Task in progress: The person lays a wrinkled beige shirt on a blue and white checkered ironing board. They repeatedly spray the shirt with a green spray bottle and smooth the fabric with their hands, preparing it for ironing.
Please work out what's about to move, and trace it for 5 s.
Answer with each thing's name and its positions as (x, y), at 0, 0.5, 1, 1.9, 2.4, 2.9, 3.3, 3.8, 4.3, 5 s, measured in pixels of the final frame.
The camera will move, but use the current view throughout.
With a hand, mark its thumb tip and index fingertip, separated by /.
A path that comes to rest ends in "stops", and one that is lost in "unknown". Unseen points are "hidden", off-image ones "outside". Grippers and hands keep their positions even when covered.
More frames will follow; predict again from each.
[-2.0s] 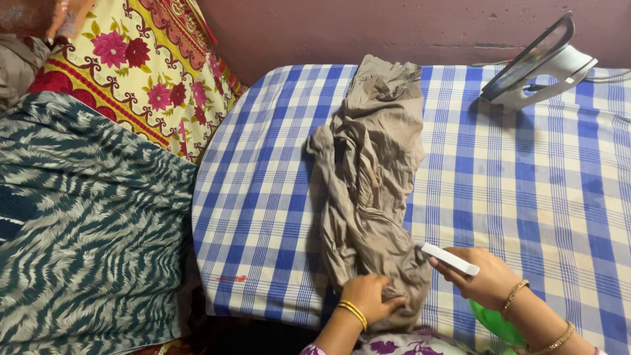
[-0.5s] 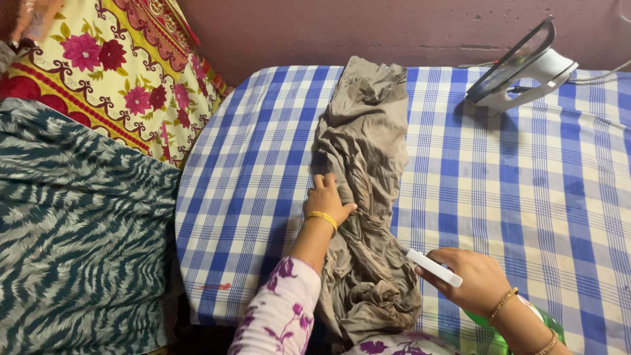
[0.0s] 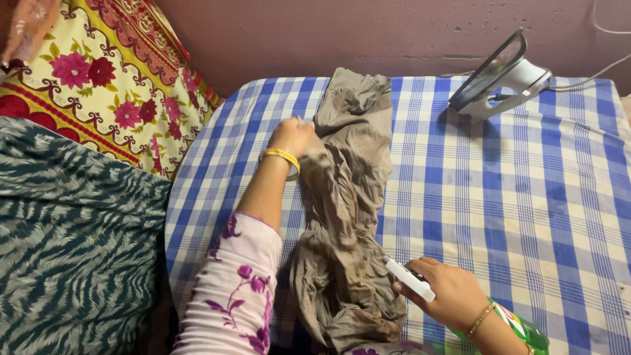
wrinkled beige shirt: (347, 202) (348, 200) (344, 199) (347, 206) (347, 205) (346, 206) (348, 204) (338, 209) (331, 210) (351, 219)
green spray bottle: (483, 314) (466, 298) (422, 252) (465, 305) (472, 325) (483, 331) (490, 323) (477, 327) (492, 323) (490, 311)
left hand: (315, 122)/(310, 125) (349, 245)/(343, 218) (353, 262)/(347, 232) (361, 261)/(333, 224) (325, 234)/(319, 223) (323, 182)/(315, 187) (320, 181)/(308, 187) (311, 269)/(300, 254) (283, 251)/(282, 240) (390, 279)/(382, 263)
right hand: (394, 285)/(405, 274) (410, 242)/(422, 245) (373, 195)/(382, 199) (408, 250)/(419, 252) (400, 283)/(419, 284) (404, 296)/(415, 287) (397, 289)/(409, 283) (386, 333)/(395, 321) (404, 306)/(415, 301) (438, 253)/(451, 256)

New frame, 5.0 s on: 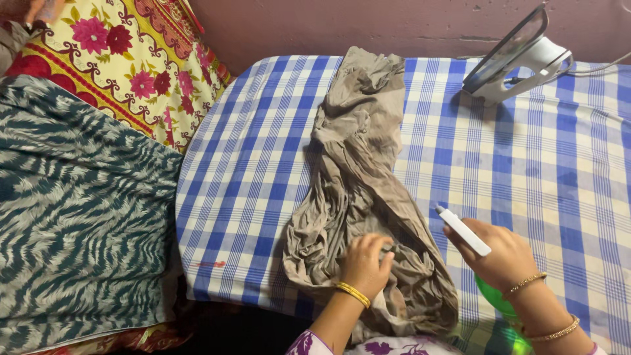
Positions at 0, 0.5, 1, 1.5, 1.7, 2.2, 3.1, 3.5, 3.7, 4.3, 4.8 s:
wrinkled beige shirt: (361, 197) (367, 200) (364, 201) (358, 198) (351, 198) (352, 195) (325, 189) (320, 187) (322, 189) (317, 189) (317, 192)
green spray bottle: (495, 293) (470, 273) (464, 284) (486, 309) (471, 321) (455, 321) (421, 316) (427, 320) (426, 318) (420, 325) (443, 324)
left hand: (395, 259)/(389, 243) (431, 303)/(423, 293) (450, 311)/(457, 298) (289, 234)/(288, 216) (222, 213)/(199, 188) (283, 225)/(276, 207) (263, 295)/(251, 270) (329, 274)/(308, 242) (343, 288)/(326, 281) (350, 280)/(338, 254) (328, 278)/(318, 252)
right hand: (447, 234)/(460, 239) (427, 207)/(442, 215) (414, 227)/(425, 227) (408, 291)/(410, 284) (403, 291)/(412, 280) (392, 283)/(405, 277) (358, 281)/(371, 279) (372, 283)/(387, 284) (371, 282)/(386, 281) (365, 290)/(376, 284) (389, 284)/(399, 281)

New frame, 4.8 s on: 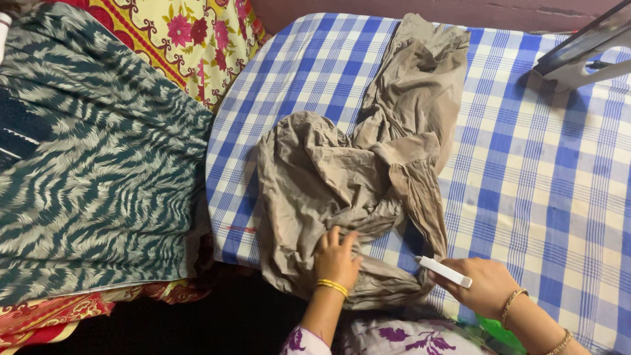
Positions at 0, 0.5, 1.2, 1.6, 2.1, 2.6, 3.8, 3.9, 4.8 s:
wrinkled beige shirt: (361, 173) (360, 173) (371, 176) (371, 173) (371, 172) (362, 177) (390, 175) (391, 175) (394, 187)
green spray bottle: (489, 321) (484, 299) (445, 299) (431, 294) (443, 299) (442, 288) (463, 281) (465, 282) (501, 285)
left hand: (361, 261)/(352, 234) (392, 248)/(382, 220) (357, 268)/(355, 250) (330, 265)/(333, 257) (346, 261)/(315, 233) (302, 247)/(273, 225) (371, 228)/(372, 220) (362, 228)/(354, 205) (362, 192)/(349, 189)
right hand: (433, 276)/(440, 273) (428, 249)/(431, 239) (378, 263)/(384, 255) (368, 271)/(373, 264) (389, 273)/(388, 264) (379, 252)/(387, 247) (411, 228)/(420, 226) (416, 228)/(424, 225) (462, 222)/(449, 217)

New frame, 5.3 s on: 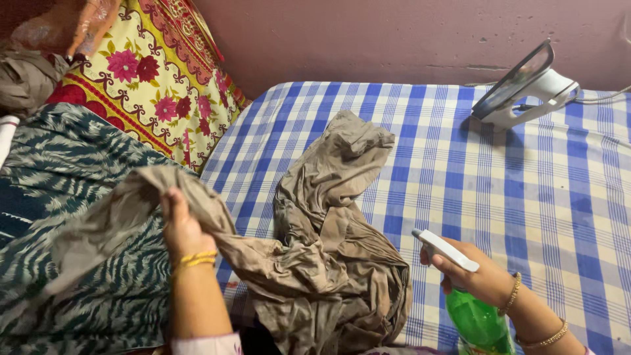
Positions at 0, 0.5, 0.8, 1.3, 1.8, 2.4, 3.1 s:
wrinkled beige shirt: (317, 242) (340, 233) (330, 228) (331, 229) (343, 234) (337, 232) (346, 229)
green spray bottle: (475, 312) (467, 325) (443, 313) (450, 322) (437, 297) (429, 289) (443, 300)
left hand: (170, 196)/(168, 186) (311, 204)/(294, 190) (357, 313)/(329, 288) (346, 300)/(340, 265) (372, 316)/(371, 306) (362, 260)/(351, 231) (361, 225)/(330, 199)
right hand: (430, 256)/(422, 260) (405, 266)/(406, 266) (380, 280)/(392, 267) (389, 300)/(394, 282) (379, 250)/(390, 234) (373, 239)/(385, 229) (389, 249)/(401, 250)

